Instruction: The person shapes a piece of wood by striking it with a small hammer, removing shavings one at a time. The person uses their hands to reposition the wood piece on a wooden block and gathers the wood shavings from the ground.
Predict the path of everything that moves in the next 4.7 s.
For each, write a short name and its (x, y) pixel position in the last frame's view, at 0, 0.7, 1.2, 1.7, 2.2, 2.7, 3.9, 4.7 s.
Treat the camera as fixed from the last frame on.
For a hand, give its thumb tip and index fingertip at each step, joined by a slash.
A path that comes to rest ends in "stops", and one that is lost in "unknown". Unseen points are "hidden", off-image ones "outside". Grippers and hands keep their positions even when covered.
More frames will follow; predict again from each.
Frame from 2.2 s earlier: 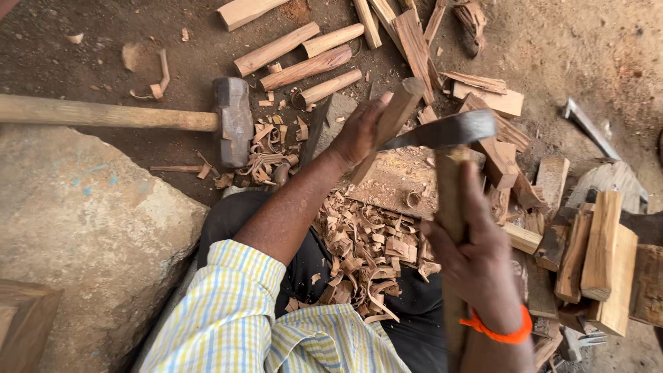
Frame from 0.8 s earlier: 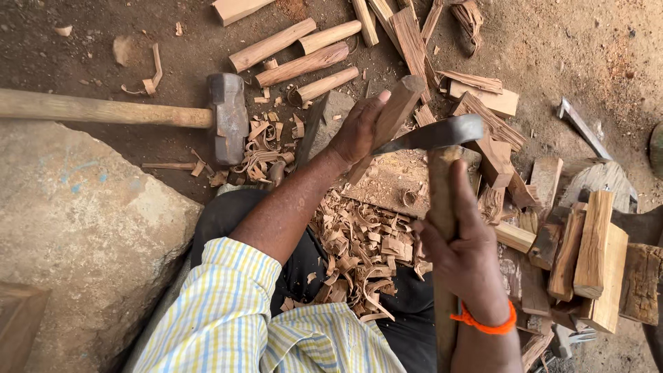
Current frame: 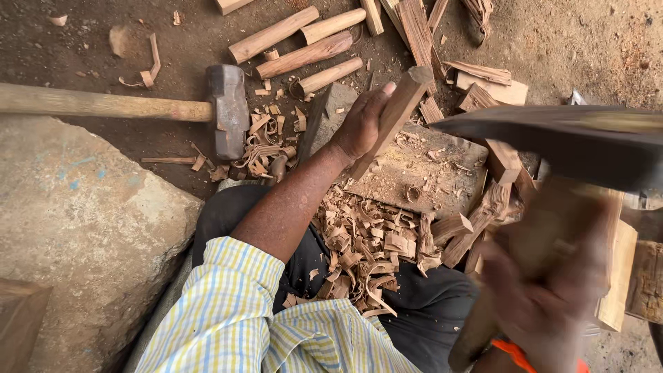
small adze-like hammer with wooden handle: (544, 228) (458, 214) (460, 239) (460, 239) (460, 239) (460, 239) (463, 243) (487, 227)
faceted wooden stick: (392, 121) (382, 115) (374, 106) (383, 116) (371, 112) (381, 113) (372, 107) (395, 109)
left hand: (386, 89)/(399, 119) (376, 81)/(389, 104) (368, 61)/(391, 76) (377, 65)/(395, 101) (366, 68)/(384, 91) (377, 59)/(397, 96) (364, 63)/(384, 92) (382, 78)/(399, 112)
right hand: (477, 241)/(538, 195) (423, 217)/(460, 180) outside/(662, 235) outside/(644, 246) outside/(649, 233) (660, 252)/(621, 239) (428, 222)/(454, 202) (443, 251)/(480, 199)

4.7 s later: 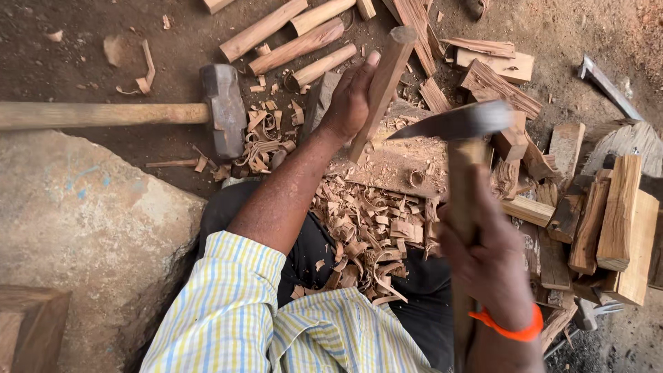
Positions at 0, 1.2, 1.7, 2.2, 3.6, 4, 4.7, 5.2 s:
small adze-like hammer with wooden handle: (464, 197) (476, 211) (451, 203) (489, 195) (413, 190) (388, 200) (397, 212) (410, 211)
faceted wooden stick: (382, 92) (387, 93) (386, 86) (377, 86) (379, 85) (379, 81) (368, 73) (373, 101)
left hand: (365, 62)/(388, 94) (374, 66)/(391, 97) (373, 66)/(386, 88) (359, 58)/(383, 87) (359, 56)/(382, 84) (357, 52)/(382, 77) (342, 45)/(359, 42) (363, 53)/(389, 85)
right hand: (443, 232)/(474, 174) (450, 231)/(502, 173) (442, 233)/(490, 180) (458, 226)/(523, 168) (423, 220)/(447, 165) (398, 213)/(414, 158) (400, 225)/(422, 173) (412, 224)/(426, 171)

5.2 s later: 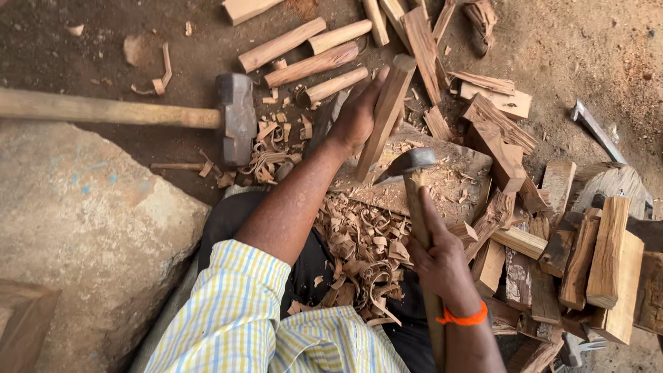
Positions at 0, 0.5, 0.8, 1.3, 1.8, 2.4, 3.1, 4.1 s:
small adze-like hammer with wooden handle: (422, 228) (458, 205) (491, 216) (463, 210) (474, 221) (428, 215) (557, 225) (526, 227)
faceted wooden stick: (384, 118) (389, 127) (391, 129) (389, 134) (388, 128) (387, 126) (386, 115) (388, 116)
left hand: (381, 72)/(400, 105) (393, 92)/(401, 123) (397, 94)/(402, 124) (393, 94)/(400, 125) (389, 87)/(401, 118) (410, 116)/(406, 97) (380, 78)/(397, 105) (377, 79)/(397, 104)
right hand: (411, 241)/(430, 191) (442, 235)/(490, 172) (461, 241)/(535, 187) (437, 244)/(476, 188) (448, 242)/(501, 186) (445, 236)/(481, 177) (483, 245)/(578, 203) (467, 251)/(543, 213)

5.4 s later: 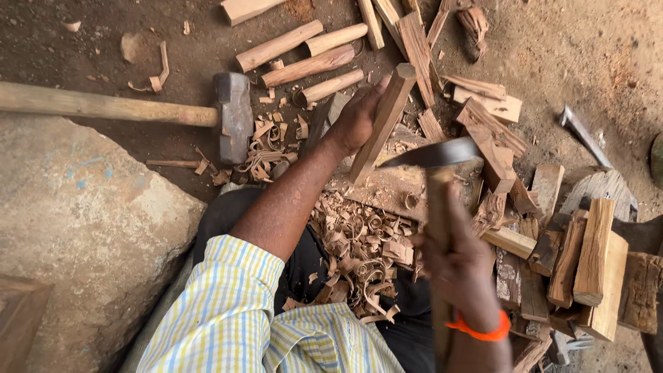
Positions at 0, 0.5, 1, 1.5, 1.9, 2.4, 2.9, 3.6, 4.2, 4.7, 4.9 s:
small adze-like hammer with wooden handle: (439, 223) (485, 210) (478, 212) (476, 216) (428, 211) (398, 236) (421, 213) (494, 232) (482, 223) (450, 216) (399, 228)
faceted wooden stick: (382, 123) (387, 128) (386, 125) (388, 125) (391, 125) (384, 123) (386, 115) (384, 114) (383, 106) (380, 102) (379, 109)
left hand: (382, 81)/(393, 116) (388, 89)/(399, 119) (388, 88)/(397, 120) (390, 87)/(400, 117) (390, 82)/(399, 115) (383, 85)/(396, 117) (382, 77)/(389, 111) (377, 75)/(385, 107) (373, 73)/(386, 105) (368, 66)/(385, 97) (368, 66)/(384, 100)
right hand: (427, 241)/(451, 187) (459, 236)/(522, 174) (454, 234)/(514, 179) (453, 237)/(511, 182) (413, 228)/(442, 173) (397, 239)/(404, 192) (415, 231)/(443, 176) (457, 249)/(510, 205) (426, 237)/(463, 192) (426, 230)/(457, 185) (389, 234)/(407, 187)

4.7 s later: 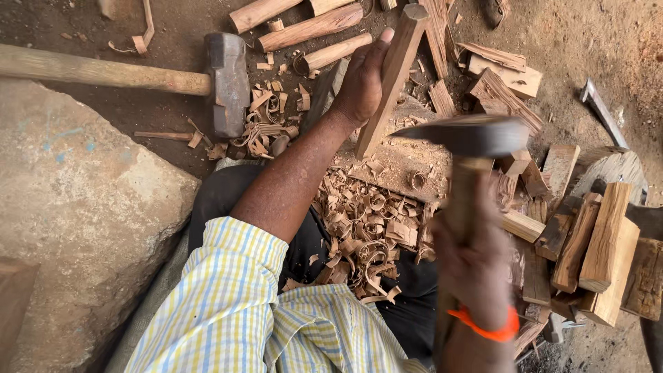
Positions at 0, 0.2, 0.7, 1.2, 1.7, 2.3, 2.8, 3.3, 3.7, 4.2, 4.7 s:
small adze-like hammer with wooden handle: (463, 207) (403, 215) (513, 205) (591, 222) (589, 218) (491, 205) (488, 204) (486, 206) (438, 199) (447, 202) (425, 219)
faceted wooden stick: (393, 80) (391, 88) (397, 104) (399, 106) (400, 102) (399, 99) (393, 98) (395, 95) (404, 94) stops
left hand: (383, 38)/(397, 75) (383, 39)/(396, 78) (405, 56)/(407, 97) (410, 60)/(413, 98) (408, 57)/(413, 94) (399, 52)/(410, 90) (400, 60)/(414, 86) (397, 49)/(411, 88) (400, 51)/(413, 88) (394, 50)/(411, 87) (397, 48)/(408, 86)
right hand: (434, 220)/(475, 175) (392, 222)/(415, 174) (466, 231)/(539, 177) (515, 239)/(648, 191) (509, 241)/(629, 199) (457, 222)/(505, 174) (464, 229)/(529, 176) (453, 225)/(519, 174) (418, 213)/(459, 152) (430, 217)/(469, 163) (417, 228)/(444, 180)

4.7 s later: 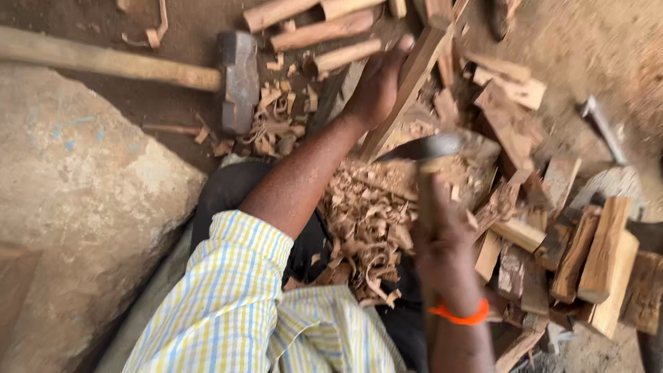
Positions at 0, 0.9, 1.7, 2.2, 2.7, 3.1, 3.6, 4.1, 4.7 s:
small adze-like hammer with wooden handle: (430, 212) (407, 203) (488, 215) (497, 219) (429, 204) (480, 207) (458, 205) (466, 210) (477, 224)
faceted wooden stick: (406, 88) (404, 74) (385, 75) (390, 70) (396, 69) (388, 71) (385, 74) (390, 79) (387, 104)
left hand: (402, 41)/(413, 79) (391, 34)/(407, 69) (381, 31)/(399, 78) (377, 30)/(406, 57) (416, 54)/(421, 47) (412, 57)/(416, 45) (405, 44)/(407, 64) (420, 67)/(406, 18) (406, 110)/(412, 69)
right hand: (422, 222)/(449, 174) (407, 219)/(421, 168) (447, 226)/(494, 177) (473, 233)/(535, 188) (418, 219)/(451, 171) (444, 221)/(490, 172) (430, 219)/(463, 173) (440, 224)/(486, 176) (462, 235)/(499, 192)

